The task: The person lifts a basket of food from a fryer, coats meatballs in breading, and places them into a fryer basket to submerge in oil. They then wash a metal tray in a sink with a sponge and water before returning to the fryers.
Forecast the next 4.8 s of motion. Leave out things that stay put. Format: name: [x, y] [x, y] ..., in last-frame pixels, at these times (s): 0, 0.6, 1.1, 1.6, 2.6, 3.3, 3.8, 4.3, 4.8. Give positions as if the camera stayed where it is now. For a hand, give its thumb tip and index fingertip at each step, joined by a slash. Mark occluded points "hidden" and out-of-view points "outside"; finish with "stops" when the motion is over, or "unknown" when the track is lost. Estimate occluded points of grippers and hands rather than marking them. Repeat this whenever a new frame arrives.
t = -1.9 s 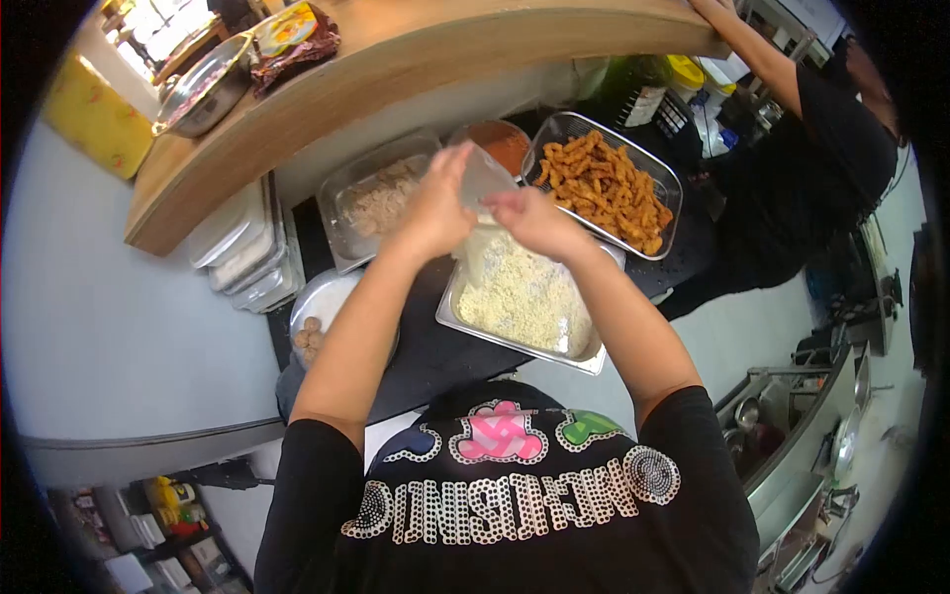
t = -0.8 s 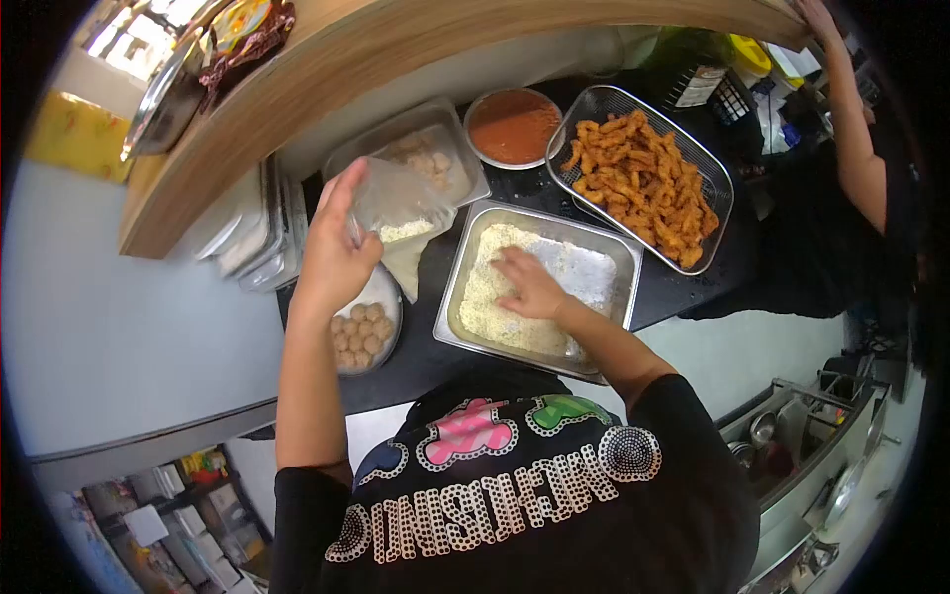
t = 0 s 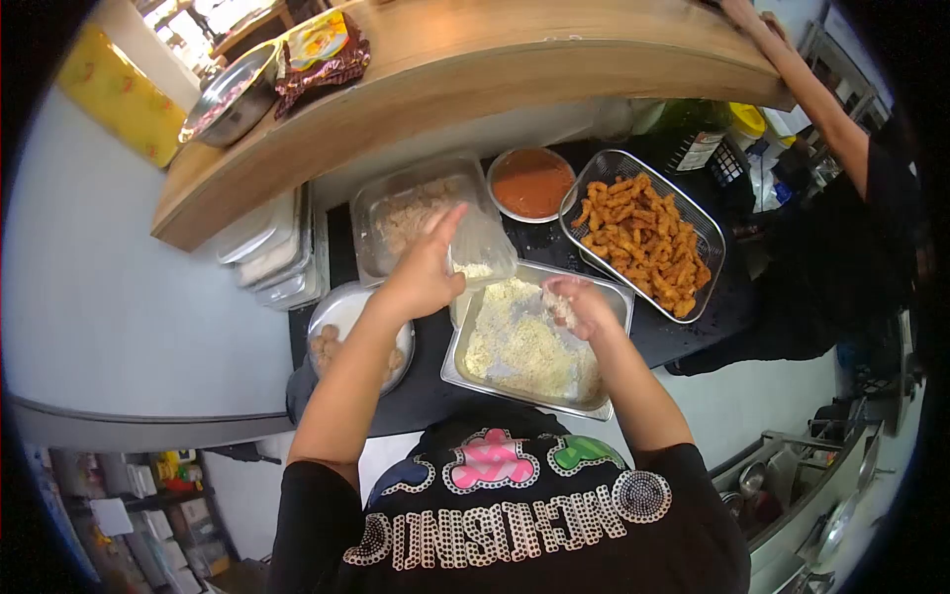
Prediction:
clear plastic bag: [479, 255] [436, 266] [423, 313] [420, 317] [425, 317] [424, 314] [423, 315] [427, 313] [453, 293]
pale shredded cheese: [558, 306] [451, 269] [482, 337] [511, 339] [507, 323] [485, 344] [481, 357] [479, 353] [530, 330]
left hand: [455, 272]/[461, 206] [408, 283]/[398, 214] [405, 313]/[417, 259] [461, 339]/[453, 320] [467, 336]/[461, 320] [468, 329]/[463, 314] [471, 328]/[465, 316] [469, 325]/[463, 312] [431, 302]/[445, 262]
right hand: [550, 289]/[544, 287] [440, 245]/[434, 233] [422, 302]/[422, 296] [570, 351]/[586, 336] [543, 325]/[560, 305] [491, 322]/[490, 298] [486, 370]/[471, 354] [485, 359]/[475, 342] [530, 311]/[520, 313]

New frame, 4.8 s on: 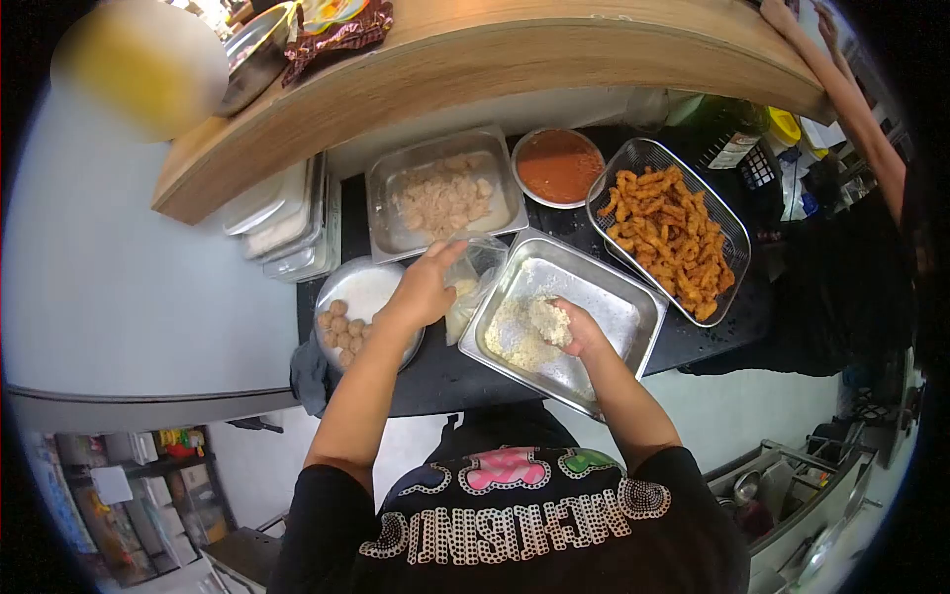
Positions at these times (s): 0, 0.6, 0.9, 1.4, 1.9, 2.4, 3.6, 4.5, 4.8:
pale shredded cheese: [546, 321] [482, 299] [511, 343] [525, 334] [519, 328] [519, 347] [522, 346] [497, 333] [506, 341]
left hand: [446, 287]/[464, 245] [469, 314]/[476, 255] [448, 302]/[448, 251] [488, 314]/[485, 287] [483, 313]/[486, 286] [483, 310]/[487, 286] [487, 309]/[493, 287] stops
right hand: [549, 301]/[537, 302] [476, 255]/[460, 255] [485, 264]/[474, 265] [553, 309]/[565, 281] [522, 298]/[520, 270] [608, 327]/[617, 327] [569, 387]/[564, 333] [507, 343]/[493, 323] [504, 352]/[493, 338]

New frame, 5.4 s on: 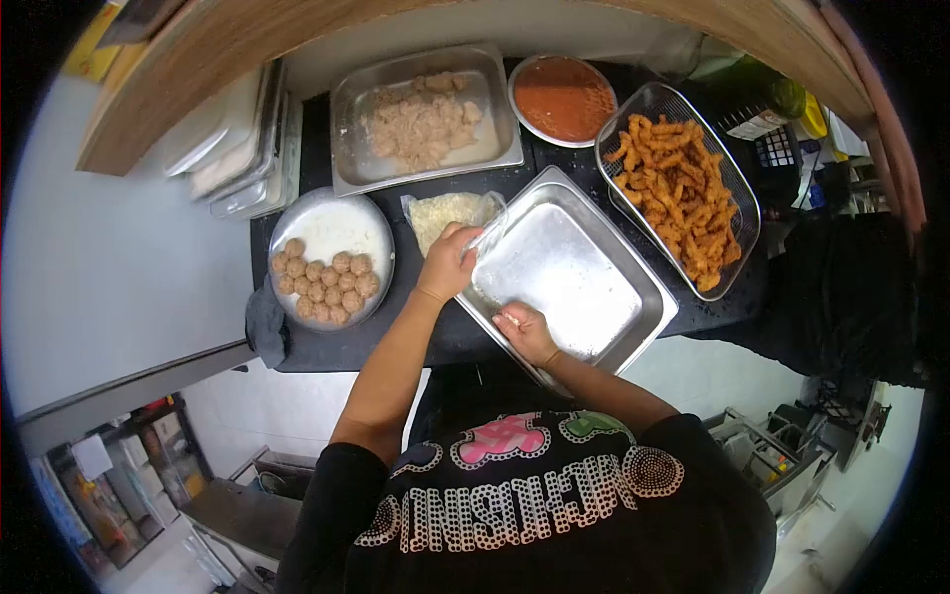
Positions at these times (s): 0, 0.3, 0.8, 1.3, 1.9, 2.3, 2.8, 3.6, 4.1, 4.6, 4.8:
clear plastic bag: [447, 214] [449, 211] [465, 216] [448, 215] [444, 216] [449, 215] [460, 220] [442, 215] [463, 228] [401, 252] [409, 251]
pale shredded cheese: [511, 319] [517, 320] [503, 232] hidden hidden hidden hidden hidden hidden hidden hidden
left hand: [472, 251]/[481, 232] [471, 242]/[470, 219] [451, 239]/[455, 188] [453, 245]/[451, 210] [470, 250]/[477, 227] [473, 251]/[481, 229] [451, 240]/[447, 208] [454, 266]/[463, 230] [444, 252]/[452, 209] [356, 243]/[348, 201] [361, 226]/[368, 196]
right hand: [496, 320]/[500, 320] [507, 296]/[507, 304] [497, 194]/[490, 206] [520, 247]/[513, 244] [552, 356]/[534, 342] [537, 364]/[535, 356] [542, 294]/[537, 283] [538, 359]/[534, 351] [498, 242]/[497, 233] [467, 244]/[464, 226] [449, 270]/[446, 242]

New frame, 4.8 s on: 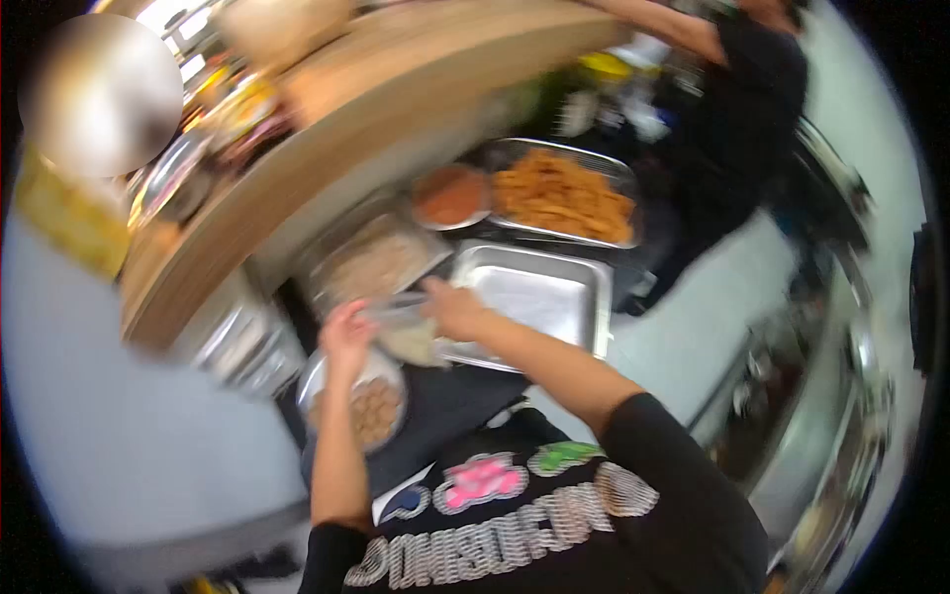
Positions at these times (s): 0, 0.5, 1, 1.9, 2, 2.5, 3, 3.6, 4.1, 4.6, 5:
clear plastic bag: [407, 333] [396, 309] [494, 330] [778, 572] [770, 581] [767, 585] [770, 589] [766, 585] [767, 582] [770, 580] [785, 572]
left hand: [367, 329]/[363, 306] [354, 257]/[352, 247] [371, 236]/[373, 205] [832, 468]/[818, 474] [838, 460]/[818, 477] [831, 500]/[826, 502] [824, 500]/[818, 505] [826, 505]/[820, 511] [831, 511]/[824, 513] [830, 507]/[823, 509] [833, 480]/[831, 473]
right hand: [440, 333]/[428, 317] [426, 356]/[431, 350] [567, 345]/[575, 340] [765, 584]/[771, 576] [759, 593]/[765, 587] outside outside outside outside [764, 593]/[764, 593] [776, 587]/[782, 585]

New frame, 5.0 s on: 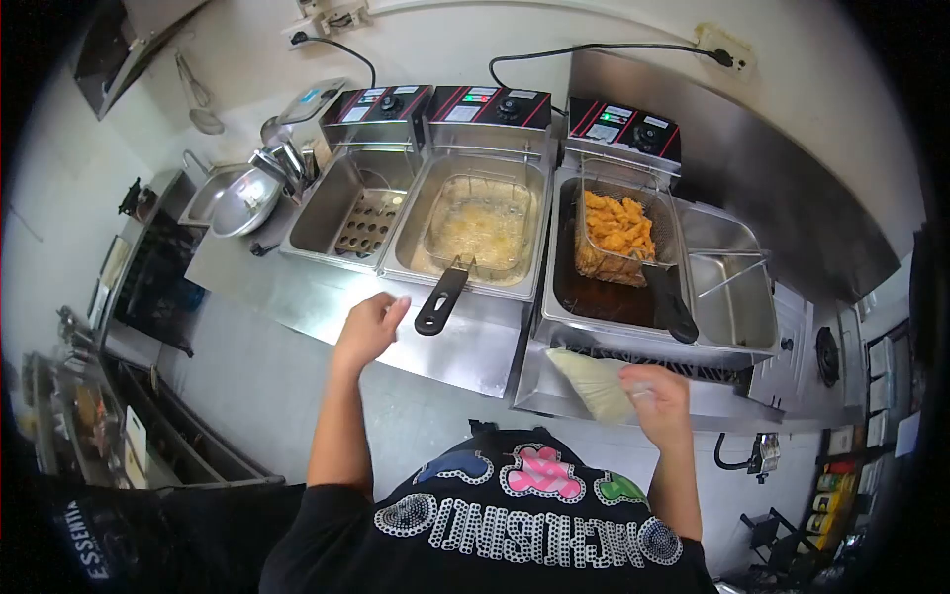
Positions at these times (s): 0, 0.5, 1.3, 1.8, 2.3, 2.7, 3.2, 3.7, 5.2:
clear plastic bag: [597, 385] [531, 483] outside outside outside outside outside outside outside
left hand: [405, 306]/[396, 305] [561, 469]/[580, 396] [626, 544]/[616, 503] outside outside outside outside outside outside
right hand: [627, 390]/[622, 377] [532, 452]/[519, 442] outside outside outside outside outside outside outside

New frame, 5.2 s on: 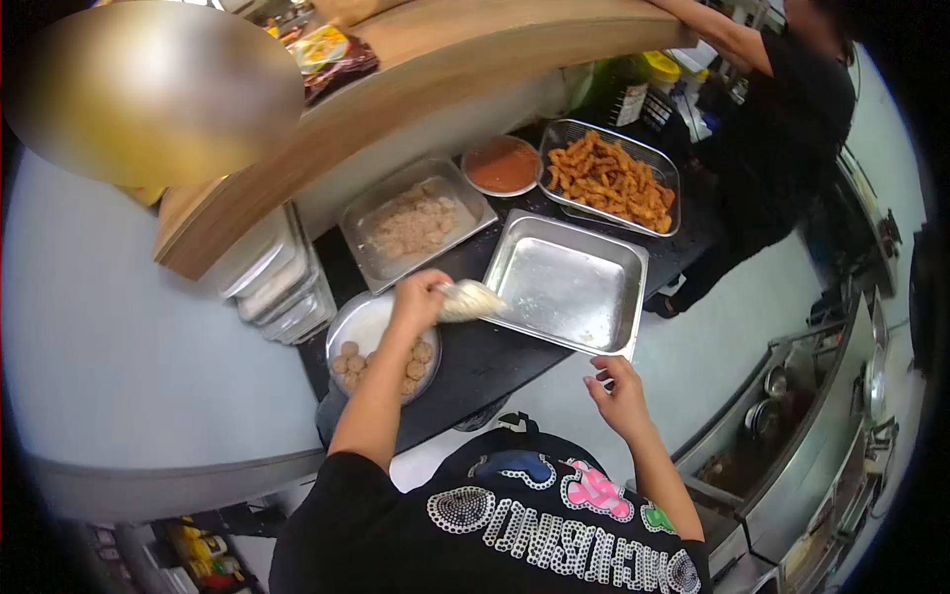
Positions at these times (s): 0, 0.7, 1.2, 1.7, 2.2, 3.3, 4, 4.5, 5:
clear plastic bag: [469, 301] [450, 274] [515, 288] hidden hidden hidden hidden hidden hidden
rectangular steel tray: [564, 284] [564, 284] [642, 334] [772, 376] [839, 330] [869, 256] [879, 320] stops
left hand: [440, 292]/[448, 286] [489, 284]/[484, 285] [570, 331]/[583, 316] [759, 361]/[764, 345] [836, 295]/[837, 288] [871, 221]/[871, 221] [890, 321]/[893, 324] [885, 339]/[888, 343] [887, 327]/[886, 328]
right hand: [589, 381]/[597, 364] [632, 425]/[637, 416] [675, 475]/[678, 471] [754, 477]/[755, 474] [817, 388]/[815, 385] [883, 283]/[878, 285] [877, 320]/[876, 327] [877, 309]/[875, 318] [877, 312]/[874, 321]

